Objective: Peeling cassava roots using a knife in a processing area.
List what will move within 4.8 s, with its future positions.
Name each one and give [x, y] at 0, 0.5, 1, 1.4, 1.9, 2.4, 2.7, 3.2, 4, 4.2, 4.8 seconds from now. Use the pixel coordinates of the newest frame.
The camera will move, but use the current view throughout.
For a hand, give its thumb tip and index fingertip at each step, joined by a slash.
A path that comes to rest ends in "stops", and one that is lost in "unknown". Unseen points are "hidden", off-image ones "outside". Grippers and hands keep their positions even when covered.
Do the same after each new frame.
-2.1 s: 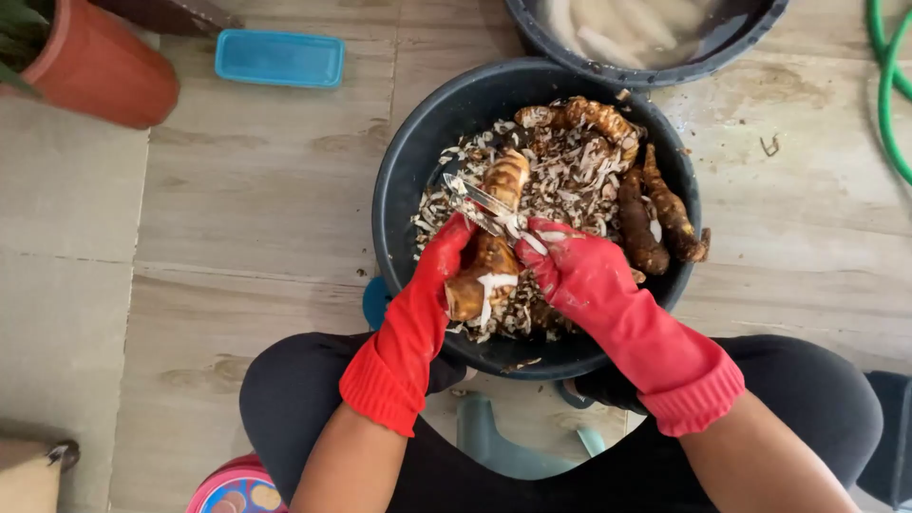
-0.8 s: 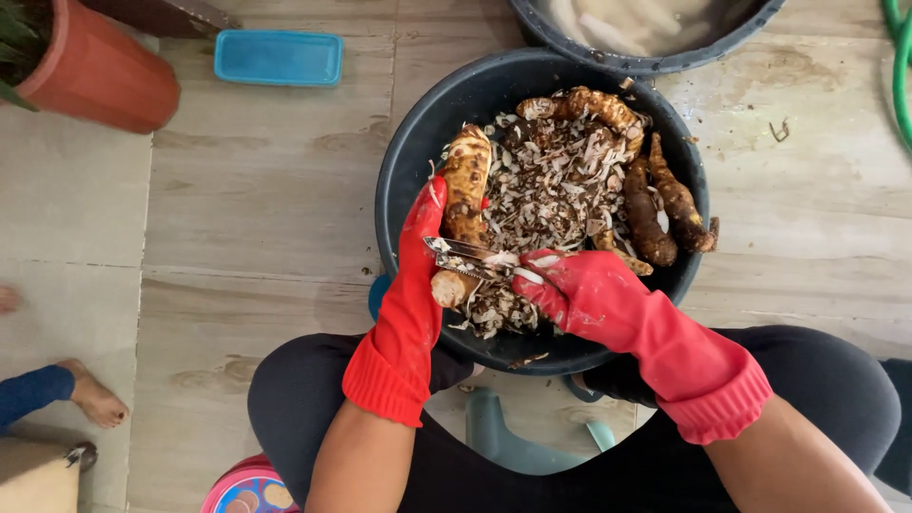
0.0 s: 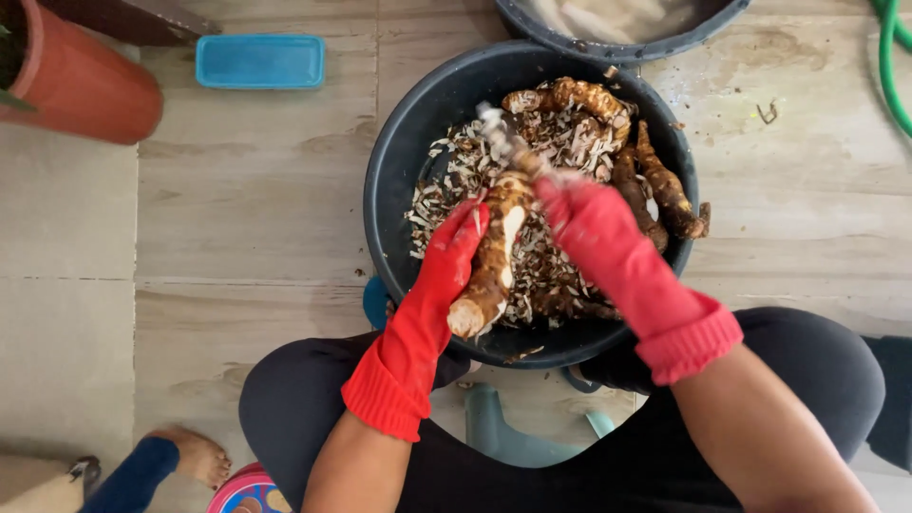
long partly peeled cassava root: [494, 254] [476, 229] [480, 233] [478, 234] [476, 250] [468, 223] [489, 243] [475, 236] [483, 230] [484, 228] [502, 249]
metal peeler knife: [513, 147] [528, 141] [526, 134] [527, 132] [524, 126] [466, 203] [526, 129] [507, 143] [519, 124] [523, 132] [520, 122]
left hand: [493, 218]/[498, 199] [444, 191]/[465, 192] [459, 204]/[481, 193] [455, 202]/[478, 184] [463, 203]/[491, 202] [460, 189]/[460, 181] [467, 203]/[482, 188] [463, 198]/[476, 186] [471, 198]/[484, 178] [473, 203]/[496, 201] [522, 282]/[505, 194]
right hand: [537, 213]/[540, 214] [553, 201]/[562, 195] [541, 185]/[540, 201] [549, 180]/[539, 204] [546, 174]/[536, 209] [536, 211]/[517, 224] [558, 173]/[538, 183] [533, 188]/[545, 200] [554, 164]/[554, 182] [556, 166]/[556, 171] [565, 176]/[551, 166]

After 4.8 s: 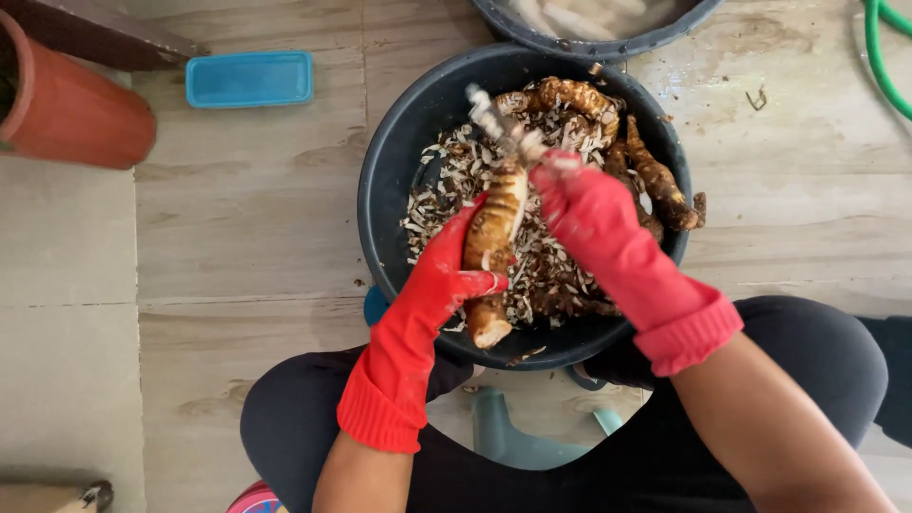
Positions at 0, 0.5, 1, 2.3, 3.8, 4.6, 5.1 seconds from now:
long partly peeled cassava root: [492, 252] [463, 219] [474, 234] [491, 282] [481, 256] [496, 259] [475, 238]
metal peeler knife: [503, 125] [448, 217] [517, 131] [517, 162] [472, 229] [531, 164] [548, 165]
left hand: [512, 285]/[492, 198] [494, 251]/[464, 186] [501, 261]/[482, 200] [511, 307]/[501, 258] [504, 287]/[490, 236] [513, 289]/[498, 228] [492, 258]/[471, 215]
right hand: [551, 176]/[537, 167] [497, 240]/[501, 223] [537, 188]/[545, 174] [532, 227]/[539, 226] [518, 264]/[515, 249] [550, 213]/[566, 197] [572, 201]/[576, 189]

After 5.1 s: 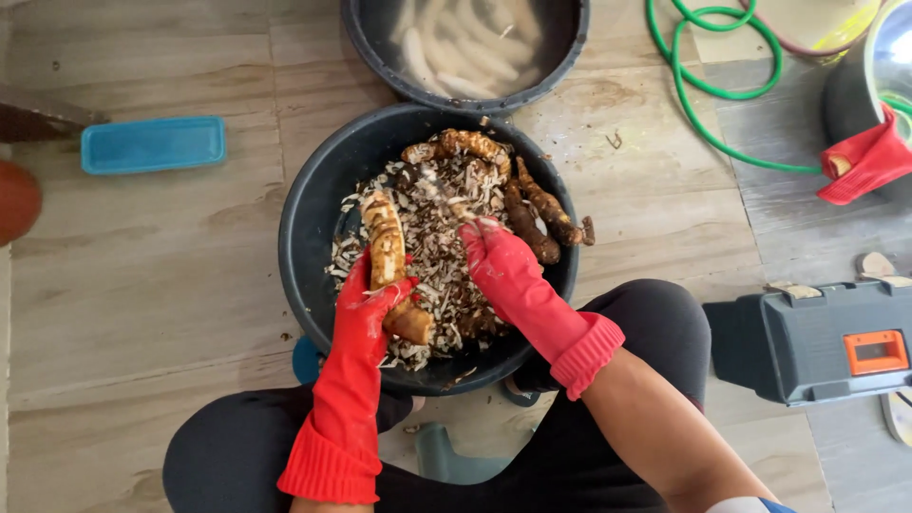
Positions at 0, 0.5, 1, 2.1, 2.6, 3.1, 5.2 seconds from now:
long partly peeled cassava root: [389, 268] [414, 294] [424, 286] [390, 272] [389, 275] [394, 275] [409, 286]
metal peeler knife: [447, 201] [428, 210] [444, 193] [424, 195] [405, 235] [391, 258] [435, 187]
left hand: [406, 283]/[383, 249] [427, 313]/[410, 262] [435, 318]/[422, 256] [409, 289]/[386, 249] [403, 286]/[382, 254] [405, 291]/[386, 261] [416, 312]/[415, 260]
right hand: [472, 228]/[475, 220] [430, 283]/[428, 272] [461, 222]/[472, 213] [446, 247]/[452, 227] [438, 253]/[435, 262] [429, 281]/[431, 262] [458, 230]/[468, 218]

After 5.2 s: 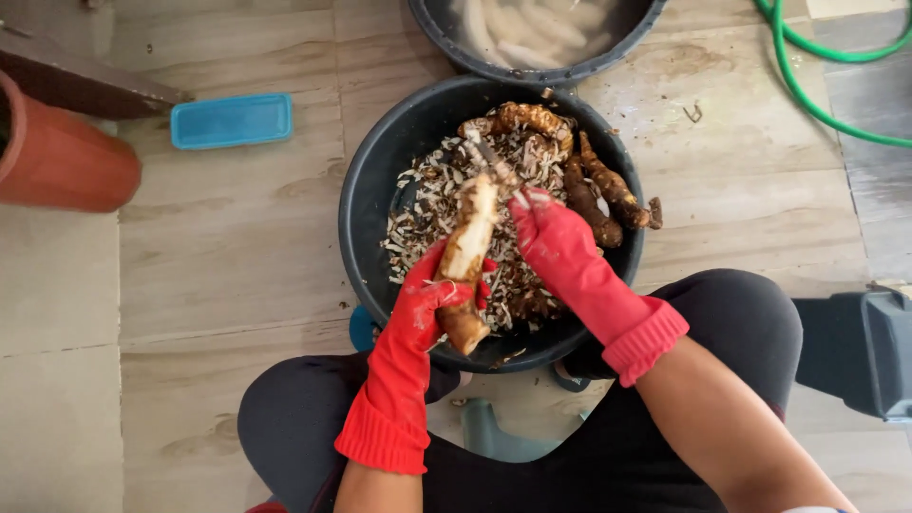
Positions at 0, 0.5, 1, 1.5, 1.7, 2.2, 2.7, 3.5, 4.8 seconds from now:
long partly peeled cassava root: [463, 262] [446, 250] [461, 261] [428, 231] [445, 247] [455, 254] [447, 247] [458, 240] [457, 248]
metal peeler knife: [494, 161] [439, 238] [471, 169] [459, 230] [460, 217] [474, 201] [458, 213] [499, 157] [457, 208]
left hand: [470, 288]/[470, 236] [467, 273]/[442, 230] [473, 287]/[460, 233] [450, 272]/[430, 218] [463, 283]/[448, 230] [467, 281]/[456, 231] [453, 273]/[441, 228] [465, 269]/[454, 222] [440, 251]/[449, 243]
right hand: [516, 207]/[527, 195] [480, 256]/[480, 238] [507, 218]/[502, 208] [492, 255]/[493, 236] [496, 243]/[499, 226] [510, 226]/[518, 211] [497, 249]/[503, 235] [518, 203]/[522, 202] [500, 234]/[510, 223]

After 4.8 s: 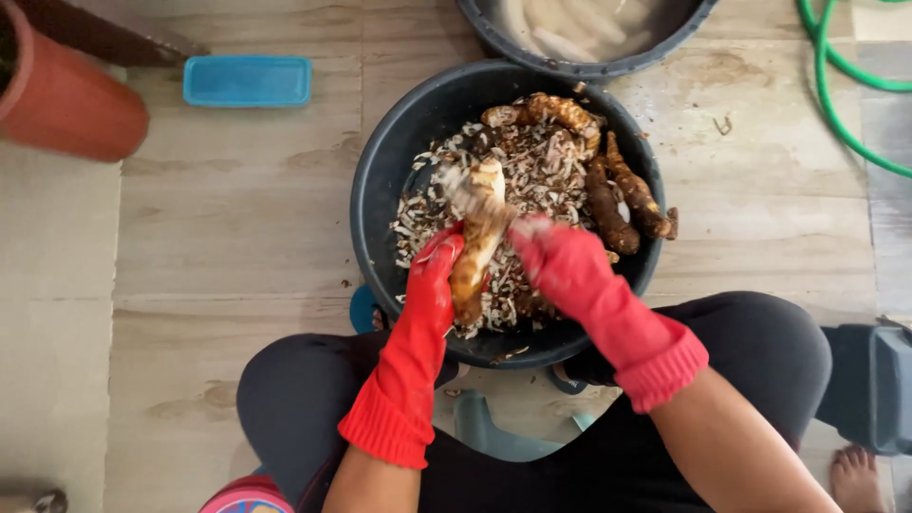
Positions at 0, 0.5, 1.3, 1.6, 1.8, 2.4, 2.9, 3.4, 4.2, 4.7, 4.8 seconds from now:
long partly peeled cassava root: [477, 242] [478, 250] [462, 235] [476, 254] [468, 246] [502, 268] [470, 239] [482, 239] [471, 239] [466, 235] [461, 241]
metal peeler knife: [479, 201] [494, 173] [480, 241] [486, 227] [484, 242] [554, 170] [463, 234] [473, 205] [474, 209] [534, 170] [508, 174]
left hand: [460, 244]/[469, 236] [465, 246]/[472, 232] [483, 257]/[464, 211] [498, 271]/[481, 224] [498, 271]/[476, 225] [523, 289]/[505, 245] [510, 278]/[480, 247] [511, 281]/[475, 252] [474, 272]/[445, 226] [477, 271]/[450, 230] [490, 270]/[464, 241]
right hand: [521, 231]/[531, 221] [531, 218]/[540, 216] [524, 265]/[532, 247] [521, 253]/[529, 240] [524, 266]/[533, 251] [546, 216]/[568, 215] [504, 253]/[509, 242] [511, 238]/[517, 233] [513, 236]/[520, 228] [551, 219]/[563, 225] [532, 217]/[543, 216]

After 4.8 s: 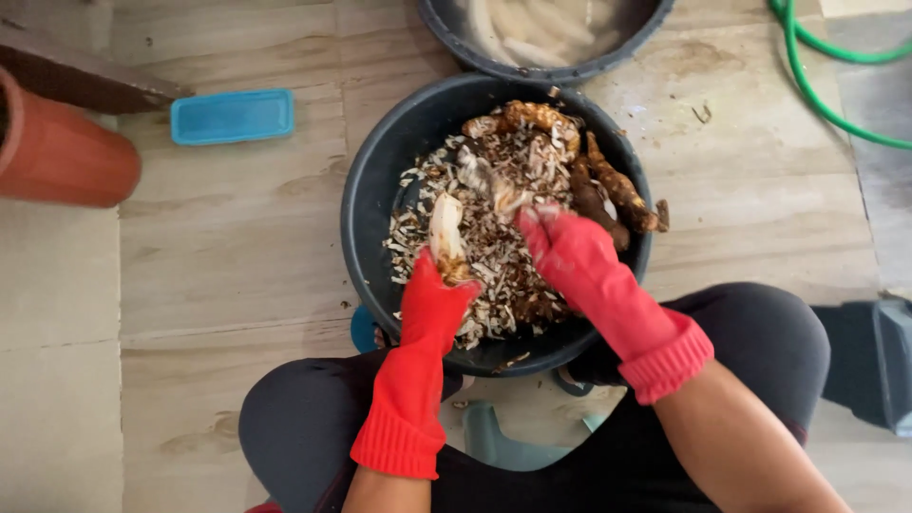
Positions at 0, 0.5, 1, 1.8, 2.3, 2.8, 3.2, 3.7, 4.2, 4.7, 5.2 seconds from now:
long partly peeled cassava root: [449, 256] [469, 259] [438, 242] [452, 251] [447, 251] [457, 255] [457, 256] [446, 241] [454, 251] [460, 253] [439, 235]
metal peeler knife: [492, 185] [463, 210] [442, 246] [485, 191] [467, 241] [473, 231] [476, 225] [470, 223] [489, 198] [467, 217] [469, 238]
left hand: [480, 283]/[452, 255] [497, 287]/[476, 245] [463, 283]/[437, 221] [477, 285]/[462, 233] [472, 290]/[454, 238] [482, 292]/[468, 242] [479, 288]/[469, 243] [456, 275]/[444, 231] [458, 275]/[454, 233] [482, 279]/[450, 223] [450, 270]/[427, 219]
right hand: [518, 226]/[530, 224] [502, 242]/[509, 229] [487, 273]/[484, 263] [522, 224]/[521, 246] [517, 265]/[516, 266] [514, 255]/[520, 250] [514, 244]/[527, 248] [519, 245]/[537, 281] [517, 235]/[524, 238] [513, 251]/[527, 241] [523, 257]/[537, 285]

